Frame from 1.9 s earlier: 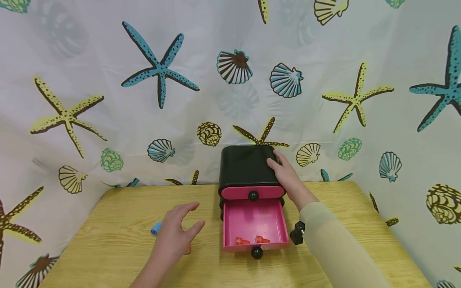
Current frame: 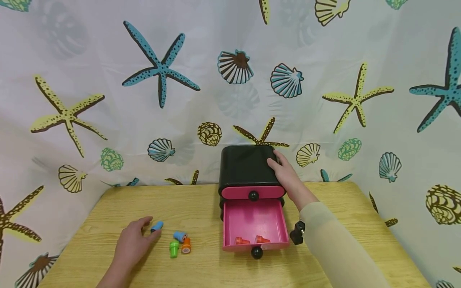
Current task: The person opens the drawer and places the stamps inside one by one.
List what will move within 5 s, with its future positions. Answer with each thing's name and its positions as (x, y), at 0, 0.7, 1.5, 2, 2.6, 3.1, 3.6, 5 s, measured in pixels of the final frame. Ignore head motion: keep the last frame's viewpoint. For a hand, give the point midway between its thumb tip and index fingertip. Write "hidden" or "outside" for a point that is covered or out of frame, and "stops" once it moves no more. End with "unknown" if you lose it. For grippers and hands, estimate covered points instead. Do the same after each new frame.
small blue stamp: (157, 227) (156, 228) (166, 217) (188, 209) (212, 207) (232, 213) (242, 218) (245, 220)
left hand: (153, 215) (153, 220) (164, 211) (183, 204) (204, 203) (222, 208) (231, 213) (234, 215)

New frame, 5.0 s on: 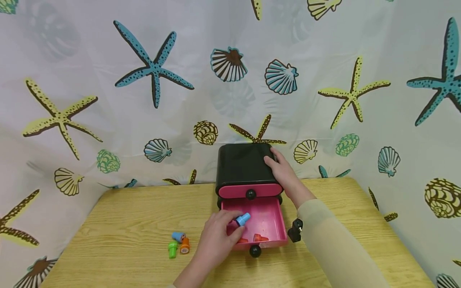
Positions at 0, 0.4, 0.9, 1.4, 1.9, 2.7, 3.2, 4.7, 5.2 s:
small blue stamp: (243, 219) (242, 219) (249, 232) stops
left hand: (231, 214) (231, 214) (231, 214) (231, 214) (231, 218) (246, 239) (247, 249) (244, 248) (243, 246)

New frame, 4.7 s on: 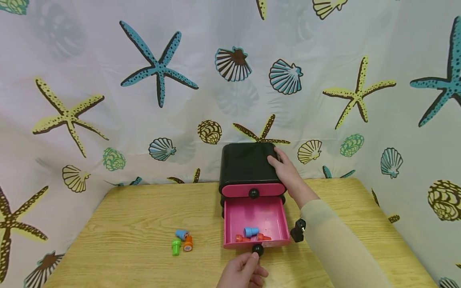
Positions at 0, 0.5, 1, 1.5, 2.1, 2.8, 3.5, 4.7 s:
pink drawer with black knob: (256, 223) (256, 223) (255, 223) (255, 220) (255, 217) (254, 211) (253, 206) (253, 203)
left hand: (246, 247) (246, 244) (246, 243) (245, 236) (245, 226) (243, 215) (242, 204) (242, 202)

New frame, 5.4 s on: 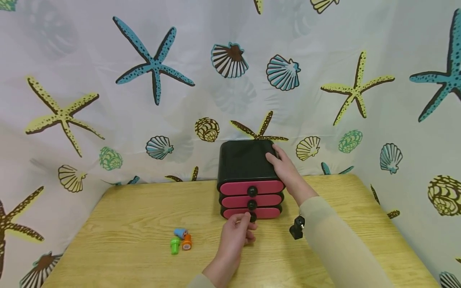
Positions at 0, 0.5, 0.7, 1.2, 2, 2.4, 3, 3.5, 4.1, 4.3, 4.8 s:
pink drawer with black knob: (252, 213) (252, 213) (252, 213) (252, 213) (252, 215) (252, 218) (252, 222) stops
left hand: (236, 207) (236, 209) (237, 208) (240, 210) (240, 213) (240, 218) (240, 226) (240, 231) stops

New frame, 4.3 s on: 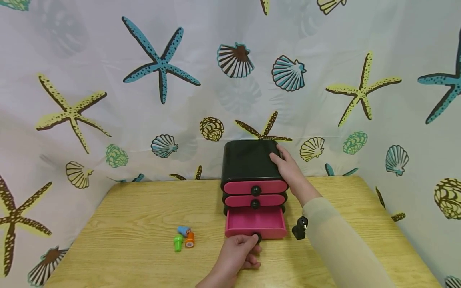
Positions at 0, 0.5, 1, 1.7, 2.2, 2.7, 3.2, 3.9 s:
pink drawer with black knob: (255, 223) (255, 224) (255, 224) (256, 224) (256, 229) (256, 233) stops
left hand: (245, 231) (245, 233) (245, 232) (245, 233) (245, 244) (244, 253) (242, 258) (233, 250)

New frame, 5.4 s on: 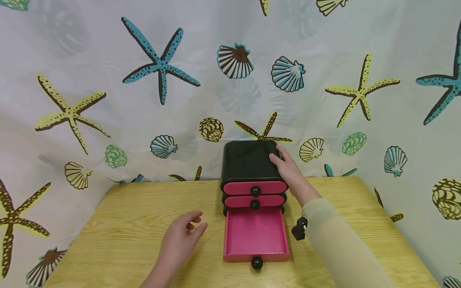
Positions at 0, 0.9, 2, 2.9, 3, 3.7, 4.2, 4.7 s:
small blue stamp: (182, 231) (182, 231) (182, 231) (182, 230) (182, 230) (183, 224) (199, 219) (229, 222)
left hand: (196, 211) (184, 209) (181, 215) (179, 219) (179, 219) (180, 211) (193, 207) (219, 210)

